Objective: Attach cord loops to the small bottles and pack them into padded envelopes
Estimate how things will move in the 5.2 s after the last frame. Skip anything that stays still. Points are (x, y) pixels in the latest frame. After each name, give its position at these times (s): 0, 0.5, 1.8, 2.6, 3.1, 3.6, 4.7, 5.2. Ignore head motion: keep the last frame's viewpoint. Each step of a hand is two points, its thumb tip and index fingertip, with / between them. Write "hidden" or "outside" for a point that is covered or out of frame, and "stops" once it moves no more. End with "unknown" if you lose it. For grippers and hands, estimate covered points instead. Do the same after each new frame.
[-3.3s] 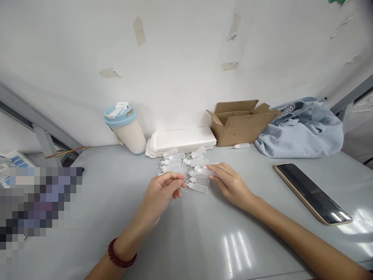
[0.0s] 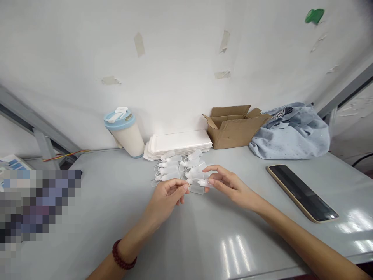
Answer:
small translucent bottle with white cap: (203, 183) (202, 187) (242, 152) (201, 168) (196, 172) stops
white padded envelope: (181, 141) (181, 141) (181, 141) (181, 141) (181, 141) (181, 141) (174, 142) (172, 145)
left hand: (188, 185)/(190, 192) (190, 185)/(192, 195) (203, 202)/(202, 196) (202, 199)/(201, 201) (199, 199)/(201, 202) (199, 196)/(201, 201) (194, 199)/(197, 200) (159, 160)/(165, 162)
right hand: (211, 180)/(203, 174) (207, 183)/(200, 180) (243, 151)/(243, 149) (210, 169)/(206, 163) (206, 172)/(201, 171) (207, 171)/(202, 165) (195, 143)/(194, 147) (203, 148)/(193, 153)

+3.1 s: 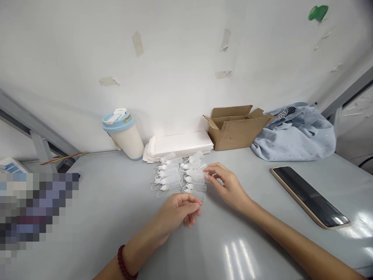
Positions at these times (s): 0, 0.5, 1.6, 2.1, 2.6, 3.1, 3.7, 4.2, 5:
white padded envelope: (181, 143) (181, 143) (174, 144) (172, 147) (197, 172) (223, 194) (249, 174) (258, 177) (256, 178)
small translucent bottle with white cap: hidden hidden hidden hidden hidden hidden hidden (189, 168) (202, 175)
left hand: (200, 203)/(202, 207) (200, 201)/(203, 205) (195, 203)/(198, 204) (159, 162)/(165, 164) (168, 175)/(169, 170) (194, 191)/(193, 193) (171, 177)/(172, 177) (185, 172)/(187, 174) (194, 172)/(198, 176)
right hand: (208, 175)/(203, 173) (209, 173)/(203, 168) (195, 144)/(195, 148) (204, 149)/(194, 155) (207, 185)/(201, 179) (208, 207)/(194, 182) (226, 177)/(222, 157) (225, 177)/(218, 159) (225, 179)/(217, 159)

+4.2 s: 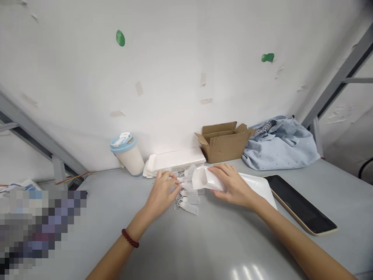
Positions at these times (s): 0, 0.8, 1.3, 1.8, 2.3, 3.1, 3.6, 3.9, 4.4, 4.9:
white padded envelope: (235, 185) (235, 186) (233, 189) (240, 187) (238, 186) (226, 188) (221, 194) (222, 181) (226, 175) (224, 177)
small translucent bottle with white cap: (183, 181) (192, 186) (190, 182) hidden hidden hidden hidden hidden hidden hidden
small translucent bottle with white cap: hidden (191, 169) (191, 169) (191, 168) (180, 169) (189, 182) hidden hidden hidden hidden
left hand: (179, 185)/(181, 186) (185, 183)/(188, 188) (188, 181)/(193, 180) (194, 167)/(191, 169) (177, 168)/(177, 167) (194, 184)/(186, 175) (208, 197)/(204, 197) (192, 177)/(192, 179) (183, 181)/(188, 177) (187, 177)/(184, 173)
right hand: (215, 188)/(207, 171) (215, 190)/(207, 171) (213, 194)/(203, 177) (215, 187)/(207, 172) (219, 189)/(207, 172) (217, 195)/(207, 174) (215, 207)/(196, 184) (222, 184)/(210, 168) (223, 178)/(218, 162) (222, 182)/(214, 165)

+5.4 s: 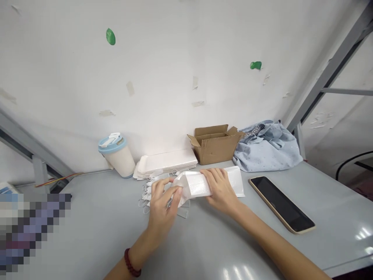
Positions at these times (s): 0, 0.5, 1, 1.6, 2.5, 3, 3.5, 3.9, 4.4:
white padded envelope: (211, 184) (206, 190) (206, 190) (204, 195) (195, 188) (208, 174) (200, 189) (192, 197) (194, 195)
small translucent bottle with white cap: (177, 189) (172, 202) hidden hidden hidden hidden hidden hidden hidden
left hand: (178, 190)/(184, 190) (177, 194)/(182, 195) (178, 200)/(188, 197) (178, 204)/(176, 220) (184, 193)/(187, 188) (185, 210)/(184, 187) (190, 214)/(195, 201) (184, 213)/(191, 212) (183, 213)/(193, 216)
right hand: (210, 190)/(200, 172) (205, 195)/(193, 181) (207, 194)/(195, 180) (203, 200)/(189, 185) (203, 188)/(193, 177) (212, 179)/(208, 167) (204, 192)/(201, 179) (200, 199)/(192, 187) (200, 200)/(188, 190)

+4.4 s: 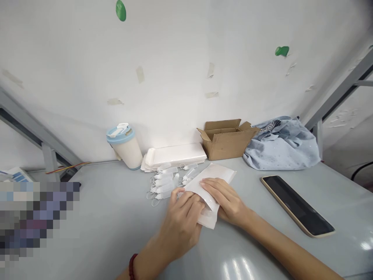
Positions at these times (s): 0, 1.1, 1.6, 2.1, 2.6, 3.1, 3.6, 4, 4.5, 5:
white padded envelope: (207, 191) (225, 177) (228, 174) (231, 176) (231, 176) (232, 175) (232, 175) (245, 163) stops
white padded envelope: (175, 154) (175, 154) (175, 154) (175, 154) (175, 154) (175, 154) (175, 154) (177, 156) (178, 156) (201, 181)
left hand: (195, 210)/(206, 213) (200, 185)/(205, 184) (210, 172)/(209, 175) (201, 177)/(203, 177) (199, 179)/(203, 176) (198, 184)/(201, 179) (195, 187)/(200, 178) (183, 160)/(185, 159) (180, 163)/(181, 166) (177, 181)/(179, 178)
right hand: (213, 197)/(202, 186) (217, 188)/(217, 180) (222, 184)/(217, 166) (224, 185)/(216, 169) (222, 181)/(216, 168) (220, 183)/(214, 167) (217, 182)/(215, 166) (217, 181)/(215, 166) (216, 176)/(214, 163) (216, 186)/(211, 192)

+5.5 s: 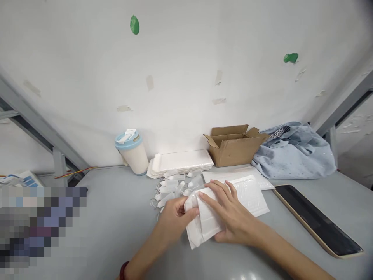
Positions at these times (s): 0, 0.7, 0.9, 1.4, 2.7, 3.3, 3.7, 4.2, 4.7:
white padded envelope: (226, 208) (248, 188) (247, 189) (248, 191) (249, 194) (252, 190) (249, 193) (248, 196) (242, 199)
small translucent bottle with white cap: hidden hidden hidden (198, 193) (205, 187) hidden hidden hidden hidden
small translucent bottle with white cap: hidden hidden hidden hidden hidden (200, 181) (195, 179) (206, 188) (200, 188)
left hand: (199, 209)/(195, 215) (187, 199)/(191, 198) (187, 200)/(199, 194) (191, 196)/(203, 192) (204, 190)/(213, 189) (201, 186)/(203, 177) (192, 181)/(187, 176) (204, 190)/(200, 187) (206, 190)/(200, 184)
right hand: (216, 228)/(199, 195) (229, 189)/(224, 171) (227, 191)/(221, 173) (228, 193)/(221, 173) (227, 194)/(219, 177) (228, 185)/(226, 169) (226, 190)/(222, 172) (225, 197)/(218, 179) (224, 202)/(217, 182)

